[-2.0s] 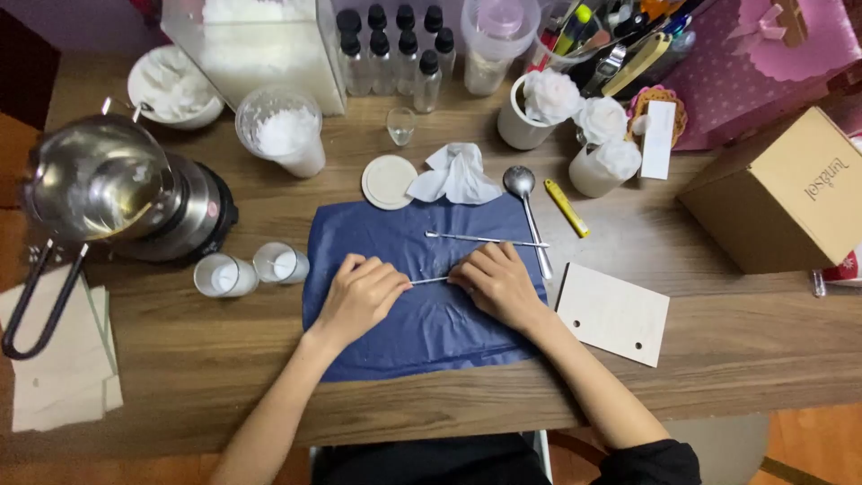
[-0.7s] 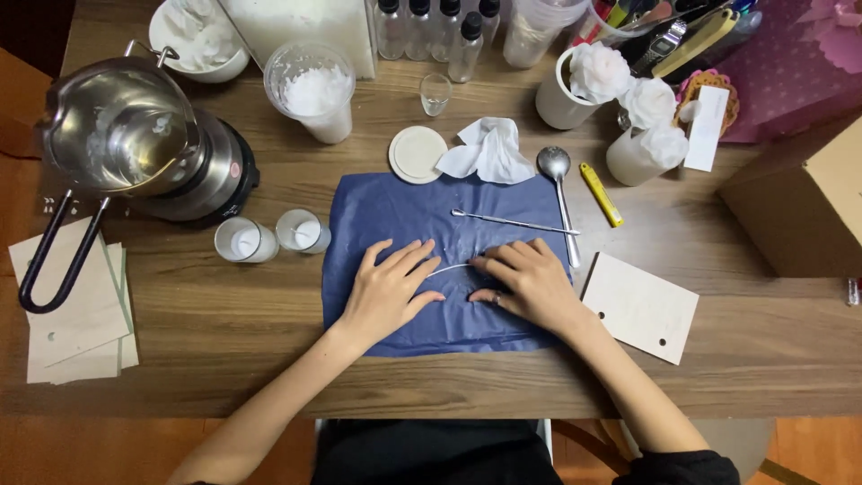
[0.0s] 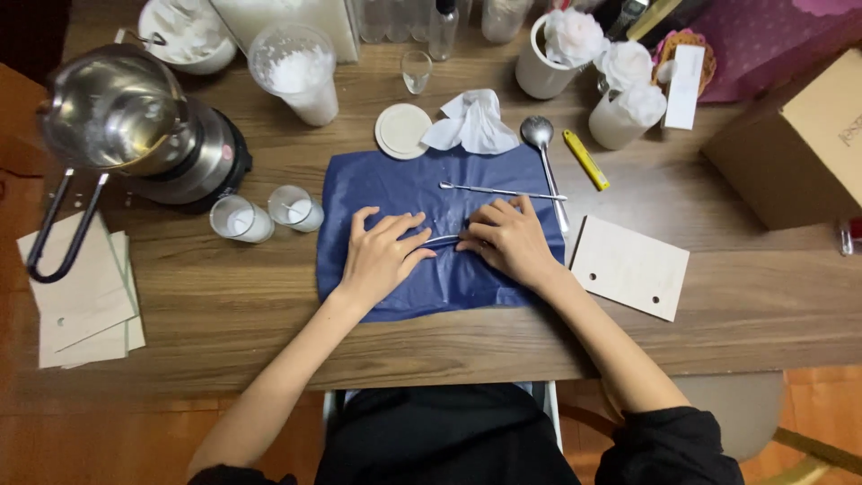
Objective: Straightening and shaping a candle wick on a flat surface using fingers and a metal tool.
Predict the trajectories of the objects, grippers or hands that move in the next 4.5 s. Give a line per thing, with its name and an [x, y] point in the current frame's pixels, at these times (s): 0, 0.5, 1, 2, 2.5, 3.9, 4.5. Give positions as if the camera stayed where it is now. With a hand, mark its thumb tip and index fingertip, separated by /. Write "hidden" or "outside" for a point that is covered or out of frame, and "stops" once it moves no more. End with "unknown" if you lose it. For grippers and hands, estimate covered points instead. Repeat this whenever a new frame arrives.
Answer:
left hand: [432, 252]/[430, 234] [403, 239]/[404, 236] [423, 242]/[427, 239] [385, 238]/[375, 239] [424, 247]/[421, 237] [345, 258]/[344, 262] [402, 252]/[399, 247]
right hand: [457, 244]/[472, 239] [465, 238]/[470, 235] [466, 229]/[475, 236] [496, 232]/[504, 229] [432, 240]/[439, 235] [576, 231]/[576, 231] [443, 245]/[455, 248]

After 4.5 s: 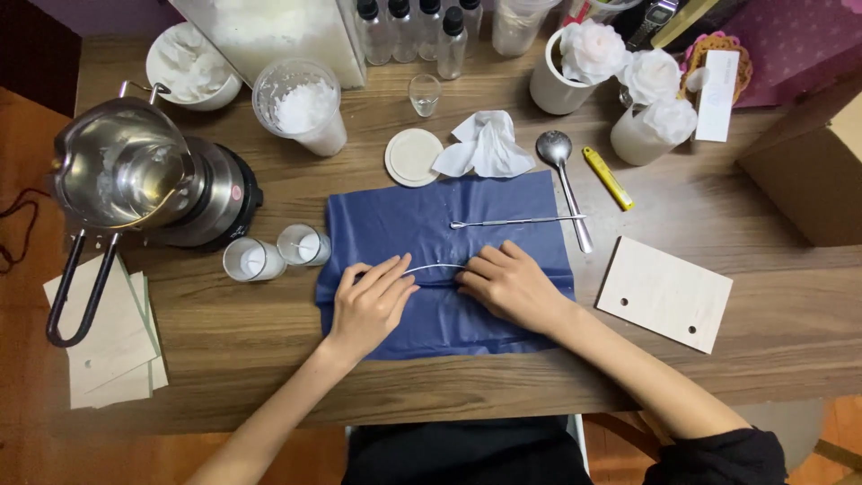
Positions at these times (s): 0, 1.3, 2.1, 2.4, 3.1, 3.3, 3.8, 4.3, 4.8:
white candle wick: [440, 265] [447, 258] [457, 257] [457, 257] [457, 257] [457, 257] [463, 254] [466, 266] [472, 266]
blue plastic sheet: [447, 267] [461, 261] stops
left hand: [415, 286]/[412, 280] [414, 274]/[412, 280] [326, 317]/[333, 298] [431, 290]/[422, 267] [422, 275]/[424, 281] [412, 277]/[414, 283] [450, 287]/[452, 261] [439, 281]/[452, 274] [453, 279]/[456, 270]
right hand: [458, 280]/[470, 282] [478, 265]/[490, 276] [479, 269]/[496, 278] [481, 272]/[497, 280] [554, 267]/[552, 270] [569, 263]/[566, 269] [485, 252]/[495, 252] [483, 262]/[494, 260] [481, 252]/[490, 244]

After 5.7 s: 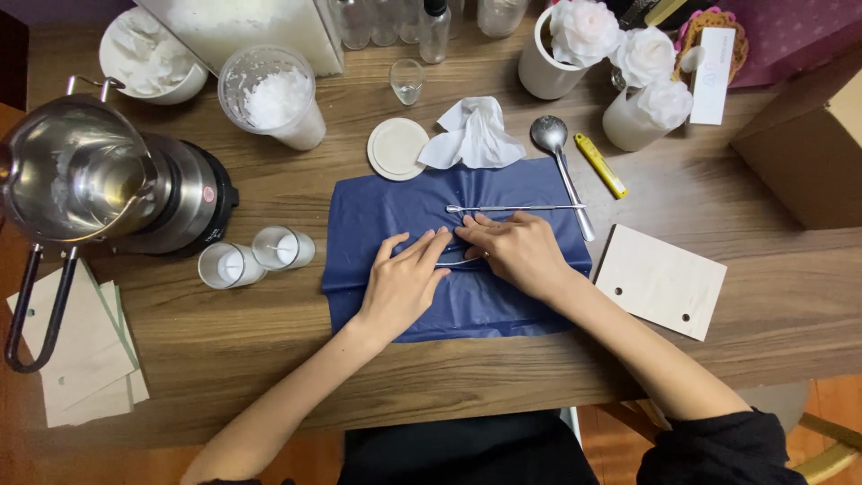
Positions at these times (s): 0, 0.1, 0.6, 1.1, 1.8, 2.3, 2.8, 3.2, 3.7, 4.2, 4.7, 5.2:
metal spoon: [563, 170] [563, 170] [565, 174] [599, 166] stops
left hand: [445, 270]/[449, 236] [446, 270]/[448, 236] [447, 268]/[450, 239] [446, 268]/[449, 238] [443, 272]/[441, 239] [442, 267]/[441, 242] [436, 262]/[444, 255] [436, 256]/[439, 254] [390, 262]/[391, 260] [370, 266]/[375, 265] [367, 266]/[373, 260] [363, 267]/[373, 265]
right hand: [467, 255]/[461, 230] [466, 255]/[461, 236] [556, 183]/[568, 175] [536, 198]/[542, 202] [467, 248]/[450, 242] [464, 241]/[463, 247] [470, 238]/[467, 249] [476, 252]/[478, 250] [510, 247]/[504, 249] [523, 242]/[511, 248] [535, 244]/[523, 249] [551, 235]/[534, 248]

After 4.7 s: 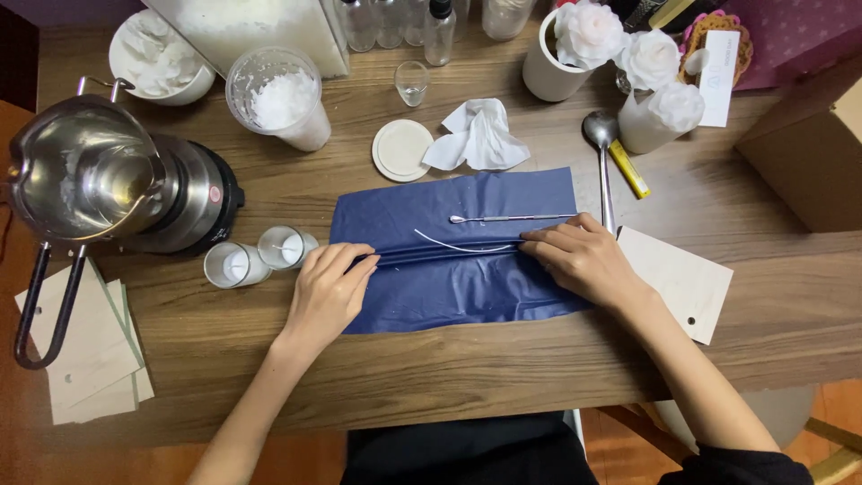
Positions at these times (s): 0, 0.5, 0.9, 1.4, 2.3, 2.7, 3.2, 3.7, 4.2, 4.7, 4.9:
white candle wick: [462, 249] [462, 249] [462, 249] [462, 249] [483, 251] [476, 252] [472, 248] [465, 252] [444, 260] stops
left hand: [370, 266]/[376, 261] [366, 268]/[376, 266] [408, 265]/[411, 261] [424, 261]/[426, 252] [480, 251]/[479, 238] [466, 254]/[461, 258] [406, 259]/[404, 261] [411, 271]/[409, 247] [421, 272]/[425, 247] [426, 272]/[435, 256] [427, 274]/[433, 254]
right hand: [538, 245]/[526, 251] [554, 237]/[537, 250] [558, 236]/[544, 248] [503, 251]/[504, 239] [497, 246]/[493, 249] [502, 244]/[500, 252] [513, 239]/[512, 249] [476, 259]/[479, 245] [471, 255]/[459, 259] [464, 257]/[469, 265] [465, 255]/[478, 266]

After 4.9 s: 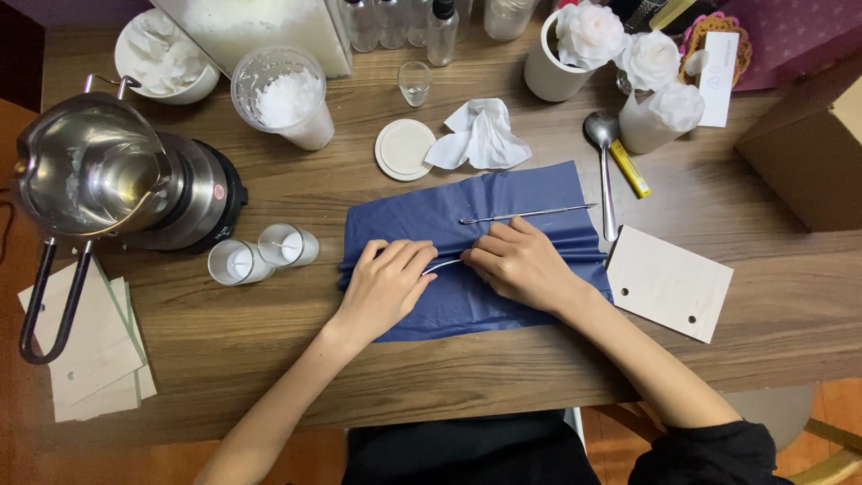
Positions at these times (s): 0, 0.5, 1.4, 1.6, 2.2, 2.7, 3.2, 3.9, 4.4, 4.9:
white candle wick: [451, 261] [492, 207] stops
left hand: [431, 273]/[436, 253] [432, 270]/[437, 253] [433, 259]/[439, 257] [425, 257]/[430, 261] [450, 258]/[455, 255] [424, 262]/[420, 262] [405, 267]/[406, 267] [383, 269]/[385, 274] [369, 269]/[374, 273] [355, 275]/[364, 274]
right hand: [469, 254]/[482, 265] [504, 210]/[511, 211] [491, 248]/[499, 251] [519, 247]/[526, 245] [481, 257]/[489, 253] [519, 246]/[524, 248] [529, 244]/[535, 250] [554, 240]/[570, 249] [577, 237]/[591, 247] [588, 239]/[602, 248]

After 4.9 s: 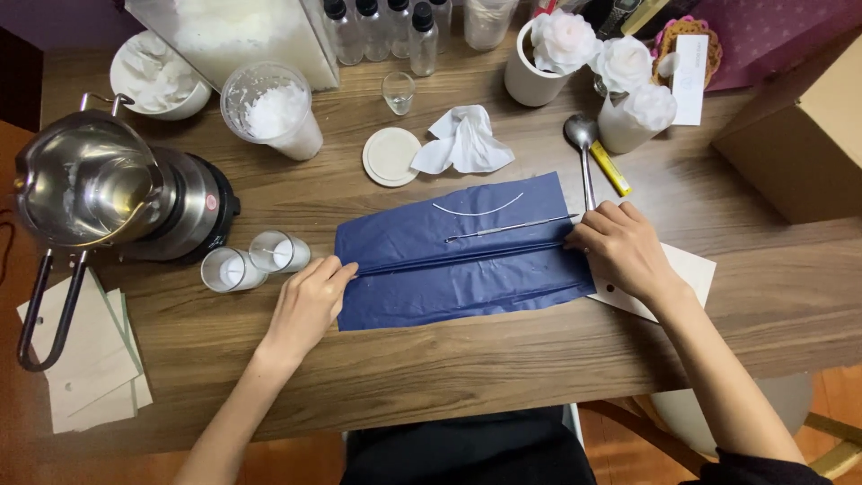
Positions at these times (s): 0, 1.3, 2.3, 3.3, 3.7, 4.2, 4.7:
pale wooden board with two holes: [652, 278] [652, 278] [648, 273] [670, 262] [677, 267] stops
left hand: [344, 277]/[353, 276] [440, 281]/[444, 252] [430, 278]/[428, 252] [431, 279]/[428, 252] [430, 280]/[433, 258] [431, 278]/[432, 258] [428, 267]/[429, 260]
right hand: [570, 235]/[584, 243] [506, 276]/[506, 246] [588, 298]/[601, 249] [617, 287]/[614, 221] [533, 271]/[532, 238] [530, 259]/[532, 243] [462, 273]/[466, 250]

